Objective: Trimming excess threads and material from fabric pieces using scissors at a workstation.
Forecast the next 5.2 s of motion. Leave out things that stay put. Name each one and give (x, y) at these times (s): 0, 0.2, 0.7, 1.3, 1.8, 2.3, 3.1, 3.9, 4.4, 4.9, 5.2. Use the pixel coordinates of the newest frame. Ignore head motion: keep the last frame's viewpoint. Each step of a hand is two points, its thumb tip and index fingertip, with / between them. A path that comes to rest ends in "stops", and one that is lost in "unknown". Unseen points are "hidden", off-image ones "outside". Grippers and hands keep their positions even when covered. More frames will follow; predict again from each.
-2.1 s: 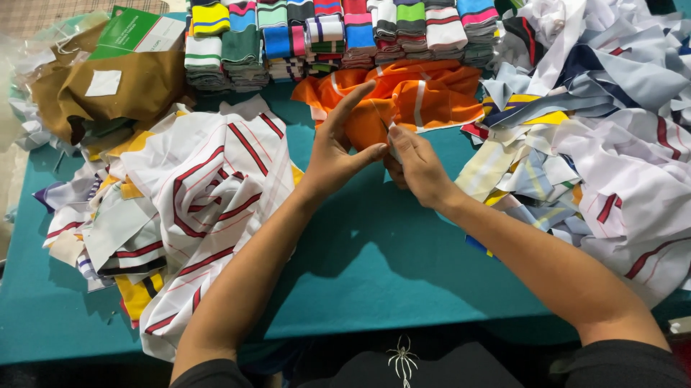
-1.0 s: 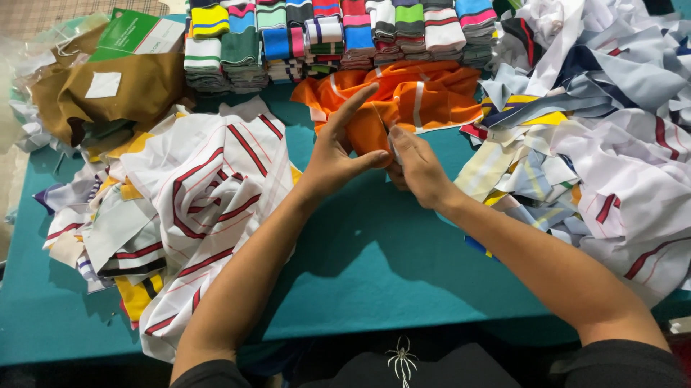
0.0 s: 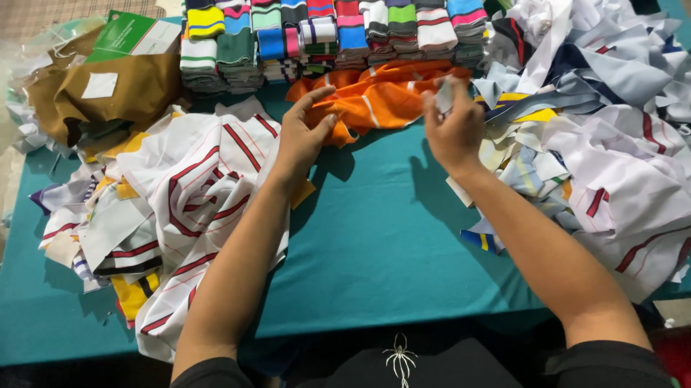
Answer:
small scissors with white-wrapped handle: (444, 97) (411, 113) (421, 107) (453, 96) (382, 137) (388, 143) (381, 153) (379, 157) (382, 151) stops
left hand: (336, 116)/(333, 88) (339, 120)/(337, 87) (338, 123)/(335, 85) (352, 130)/(347, 85) (359, 136)/(346, 91) (352, 130)/(336, 86) (377, 137)/(373, 121) (355, 129)/(330, 79) (362, 140)/(340, 89) stops
right hand: (428, 89)/(434, 88) (408, 123)/(422, 119) (424, 107)/(431, 128) (439, 94)/(449, 77) (386, 120)/(377, 141) (381, 130)/(381, 132) (375, 133)/(402, 130) (384, 134)/(371, 171) (386, 129)/(379, 167) stops

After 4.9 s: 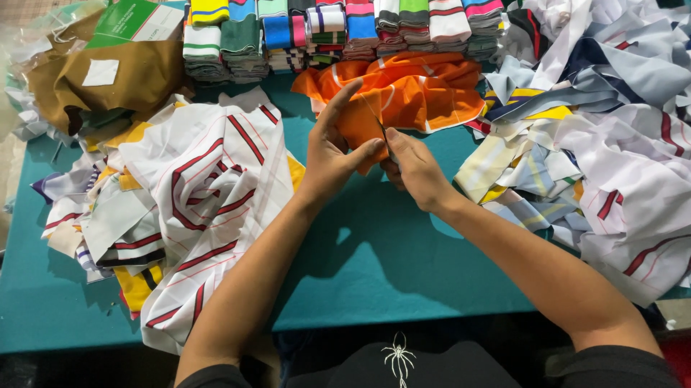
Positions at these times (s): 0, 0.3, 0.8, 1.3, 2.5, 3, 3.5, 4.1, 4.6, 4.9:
small scissors with white-wrapped handle: (389, 147) (391, 147) (391, 145) (393, 144) (394, 143) (434, 104) (514, 70) (459, 84) (378, 150) (381, 154)
left hand: (372, 137)/(350, 86) (374, 135)/(352, 85) (373, 139)/(353, 89) (372, 137)/(352, 89) (373, 137)/(355, 91) (317, 100)/(329, 90) (343, 118)/(347, 89) (345, 120)/(341, 83) (356, 130)/(321, 70) (364, 135)/(327, 70)
right hand: (392, 126)/(385, 162) (393, 124)/(385, 159) (393, 123)/(393, 162) (395, 121)/(398, 160) (394, 118)/(396, 157) (425, 115)/(441, 104) (500, 69)/(497, 55) (429, 79)/(449, 77) (383, 138)/(384, 165) (383, 137)/(385, 173)

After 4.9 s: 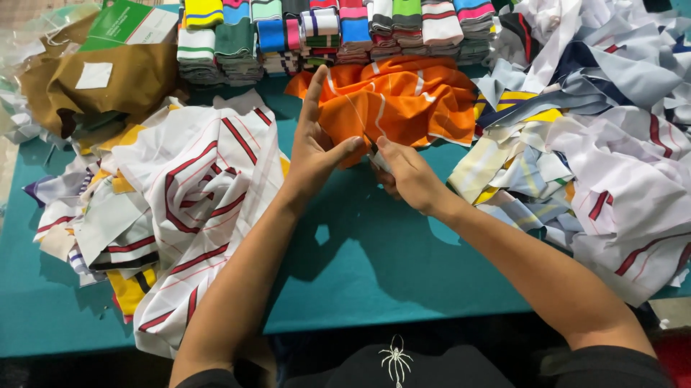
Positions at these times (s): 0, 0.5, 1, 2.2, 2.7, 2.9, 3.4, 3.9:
left hand: (360, 137)/(323, 71) (357, 136)/(319, 69) (363, 141)/(325, 71) (368, 144)/(328, 72) (375, 152)/(341, 78) (373, 150)/(336, 76) (378, 153)/(344, 77) (381, 157)/(349, 77)
right hand: (379, 138)/(381, 174) (380, 138)/(375, 172) (381, 136)/(382, 171) (382, 137)/(386, 166) (386, 134)/(391, 165) (386, 132)/(393, 164) (390, 127)/(393, 171) (389, 124)/(396, 168)

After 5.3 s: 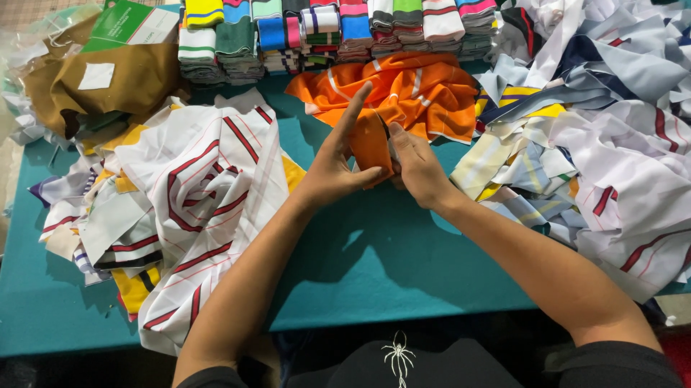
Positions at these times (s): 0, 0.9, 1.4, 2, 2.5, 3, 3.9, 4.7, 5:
orange fabric with white stripes: (391, 101) (376, 105) (381, 101) (376, 98) (377, 97) (379, 98) (386, 97) (393, 102) (394, 101)
small scissors with white-wrapped handle: (390, 142) (427, 111) (464, 86) (449, 87) (435, 90) (435, 93) (432, 94) (378, 142) (380, 140)
left hand: (389, 168)/(364, 78) (305, 106)/(303, 80) (340, 118)/(343, 93) (331, 114)/(341, 96) (341, 124)/(351, 111) (343, 124)/(356, 110) (343, 123)/(347, 83) (362, 126)/(347, 77) (371, 136)/(358, 82)
right hand: (392, 119)/(395, 163) (421, 127)/(431, 112) (441, 94)/(466, 94) (442, 91)/(453, 81) (438, 103)/(445, 85) (440, 103)/(445, 88) (429, 95)/(437, 98) (381, 120)/(377, 161) (384, 119)/(382, 158)

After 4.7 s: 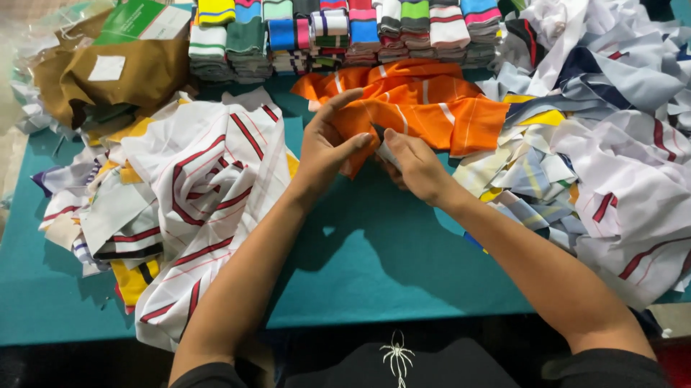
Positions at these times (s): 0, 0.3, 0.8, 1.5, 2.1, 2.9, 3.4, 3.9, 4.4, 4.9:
orange fabric with white stripes: (402, 110) (402, 109) (400, 110) (402, 110) (401, 108) (402, 107) (389, 108) (395, 90) (393, 105) (393, 106)
small scissors with white-wrapped handle: (384, 149) (387, 146) (386, 144) (393, 145) (393, 144) (394, 141) (421, 115) (502, 75) (416, 124) (385, 153)
left hand: (370, 132)/(357, 84) (379, 142)/(368, 90) (380, 141)/(363, 85) (387, 153)/(373, 88) (387, 154)/(378, 88) (389, 162)/(382, 91) (324, 105)/(336, 86) (316, 105)/(298, 59) (350, 121)/(349, 84) (361, 134)/(347, 79)
right hand: (388, 127)/(383, 167) (391, 126)/(387, 164) (389, 126)/(389, 163) (393, 125)/(398, 163) (392, 122)/(395, 162) (395, 120)/(401, 162) (403, 124)/(420, 110) (492, 70)/(495, 58) (426, 100)/(406, 129) (387, 129)/(381, 166)

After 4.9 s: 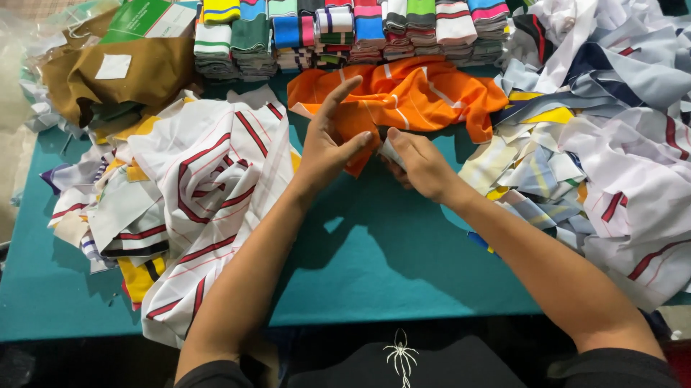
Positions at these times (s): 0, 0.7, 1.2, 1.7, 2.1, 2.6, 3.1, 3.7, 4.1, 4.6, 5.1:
small scissors with white-wrapped handle: (389, 150) (388, 147) (388, 146) (390, 147) (391, 146) (392, 144) (392, 143) (392, 138) (388, 141) (464, 93) (460, 86)
left hand: (364, 130)/(350, 75) (372, 139)/(358, 83) (372, 142)/(358, 82) (375, 146)/(359, 84) (377, 148)/(361, 83) (377, 150)/(361, 84) (379, 152)/(364, 82) (379, 155)/(364, 83) (379, 157)/(365, 82) (326, 111)/(322, 76) (344, 97)/(353, 82)
right hand: (391, 125)/(384, 163) (393, 127)/(385, 163) (392, 125)/(384, 161) (391, 125)/(397, 163) (393, 122)/(398, 162) (393, 122)/(398, 162) (394, 121)/(399, 161) (391, 118)/(401, 161) (392, 123)/(391, 156) (458, 103)/(473, 101) (464, 98)/(473, 104)

